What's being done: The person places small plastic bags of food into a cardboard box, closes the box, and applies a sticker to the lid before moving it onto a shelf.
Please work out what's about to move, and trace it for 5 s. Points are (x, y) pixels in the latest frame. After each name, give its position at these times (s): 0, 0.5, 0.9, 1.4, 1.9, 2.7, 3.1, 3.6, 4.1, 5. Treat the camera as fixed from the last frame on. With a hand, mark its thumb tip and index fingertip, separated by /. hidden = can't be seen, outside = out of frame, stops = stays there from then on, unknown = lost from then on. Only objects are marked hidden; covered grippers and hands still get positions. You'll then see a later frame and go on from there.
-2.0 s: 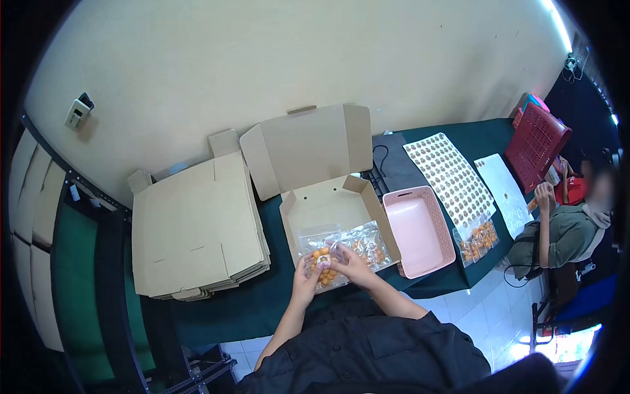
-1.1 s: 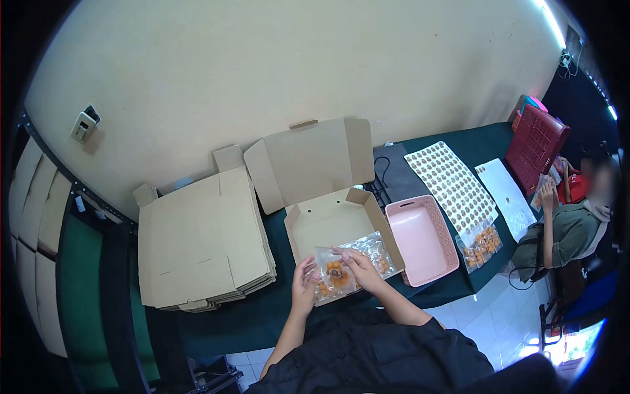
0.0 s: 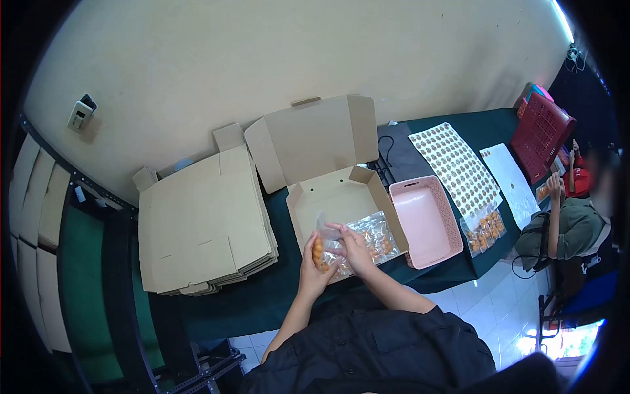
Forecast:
small clear bag of orange snacks: (323, 248) (319, 254) (329, 259) (335, 271) (321, 250) (323, 256) (326, 267) (338, 262) (336, 256) (317, 216)
left hand: (331, 253)/(318, 237) (308, 252)/(314, 243) (337, 266)/(321, 239) (310, 255)/(322, 254) (330, 260)/(320, 242) (333, 262)/(312, 235) (314, 258)/(314, 251) (333, 260)/(334, 252) (335, 255)/(330, 245) (316, 268)/(310, 258)
right hand: (345, 226)/(329, 226) (326, 250)/(321, 246) (334, 240)/(328, 235) (337, 247)/(330, 253) (331, 254)/(324, 242) (327, 254)/(319, 244) (328, 253)/(325, 247) (350, 230)/(343, 231) (338, 247)/(331, 245) (334, 214)/(337, 204)

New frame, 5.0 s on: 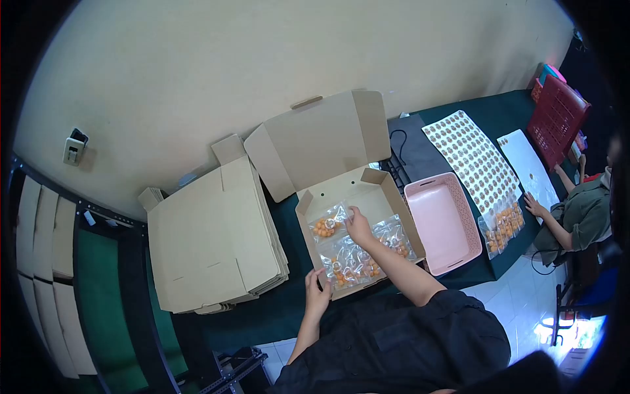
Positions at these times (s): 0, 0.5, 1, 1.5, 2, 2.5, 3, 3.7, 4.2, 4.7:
bunch of clear snack bags: (502, 227) (502, 227) (502, 227) (496, 226) (494, 227) (493, 231) (486, 229) (457, 232) (427, 221) (429, 228)
small clear bag of orange snacks: hidden hidden hidden hidden hidden hidden hidden (452, 236) (431, 256) (436, 251)
left hand: (329, 281)/(323, 270) (337, 285)/(333, 277) (338, 286)/(334, 277) (465, 252)/(469, 246) (502, 237)/(487, 240) (505, 237)/(495, 232) (505, 232)/(491, 220) (460, 246)/(453, 233) (438, 267)/(430, 258) (443, 261)/(437, 254)
right hand: (346, 220)/(350, 210) (433, 225)/(439, 208) (487, 246)/(497, 230) (524, 216)/(528, 211) (513, 216)/(515, 208) (513, 221)/(511, 213) (503, 228)/(500, 217) (487, 203)/(479, 201) (442, 216)/(442, 205) (443, 228)/(439, 226)

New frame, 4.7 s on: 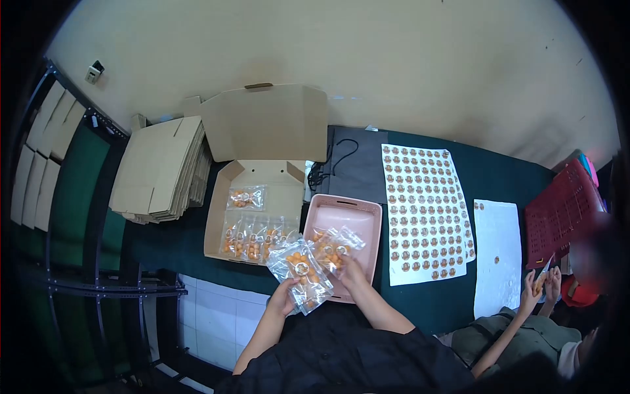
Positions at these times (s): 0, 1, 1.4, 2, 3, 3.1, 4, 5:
bunch of clear snack bags: (333, 248) (331, 211) (340, 214) (348, 223) (330, 217) stops
small clear bag of orange snacks: (300, 268) (291, 248) (295, 242) (301, 253) (345, 256) (353, 255) (262, 237) (248, 237)
small clear bag of orange snacks: (308, 291) (298, 271) (301, 266) (305, 265) (318, 260) stops
left hand: (297, 280)/(304, 273) (283, 260)/(293, 250) (290, 254)/(297, 247) (304, 256)/(306, 247) (317, 263)/(325, 252) (317, 265)/(318, 241) (257, 234)/(266, 232) (245, 236)/(252, 230)
right hand: (339, 255)/(340, 251) (337, 215)/(343, 200) (351, 224)/(358, 217) (362, 236)/(365, 227) (345, 251)/(347, 249) (360, 250)/(360, 249) (265, 238)/(266, 232) (250, 236)/(250, 235)

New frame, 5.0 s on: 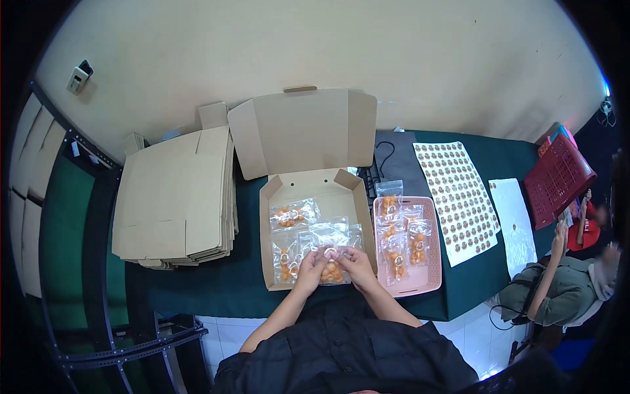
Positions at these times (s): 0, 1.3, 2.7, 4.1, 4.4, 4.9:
small clear bag of orange snacks: (331, 255) (335, 262) (337, 251) hidden (325, 212) (325, 211)
left hand: (327, 255)/(330, 247) (316, 247)/(328, 247) (331, 278)/(333, 250) (305, 222)/(297, 214) (304, 223)/(297, 213) (308, 268)/(299, 244)
right hand: (337, 254)/(333, 253) (353, 244)/(344, 248) (358, 228)/(352, 222) unknown

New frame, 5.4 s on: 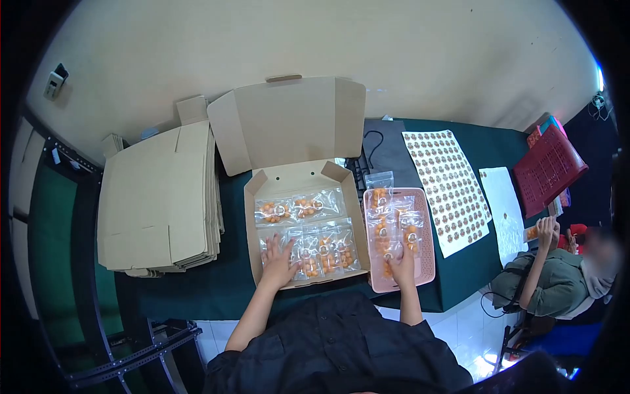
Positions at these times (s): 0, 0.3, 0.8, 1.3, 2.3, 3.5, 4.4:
small clear bag of orange snacks: (390, 257) (400, 234) (276, 251) (269, 280) (282, 288) (272, 263) (275, 267)
left hand: (299, 264)/(292, 241) (295, 262)/(289, 244) (272, 241)/(275, 235) (264, 272)/(263, 260) (284, 293)/(278, 271) (271, 274)/(263, 247) (264, 259)/(270, 249)
right hand: (389, 259)/(401, 243) (402, 234)/(407, 227) (277, 243)/(276, 234) (273, 270)/(271, 261) (289, 282)/(281, 272) (279, 258)/(273, 252) (279, 262)/(276, 252)

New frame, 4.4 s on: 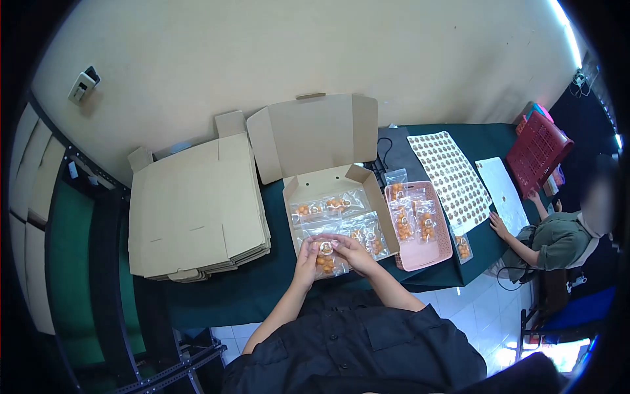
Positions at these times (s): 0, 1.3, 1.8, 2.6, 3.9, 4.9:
small clear bag of orange snacks: (326, 251) (324, 249) (338, 259) (327, 247) (318, 251) hidden
small clear bag of orange snacks: (403, 222) (403, 222) (403, 222) (403, 222) (420, 211) (332, 255)
left hand: (317, 244)/(319, 237) (340, 261)/(326, 234) (328, 256)/(334, 252) (322, 247)/(323, 242) (326, 257)/(324, 250) (326, 248)/(330, 249)
right hand: (333, 243)/(326, 237) (335, 252)/(335, 232) (349, 246)/(338, 247) (336, 245)/(334, 235) (407, 218)/(418, 215) (340, 247)/(332, 242)

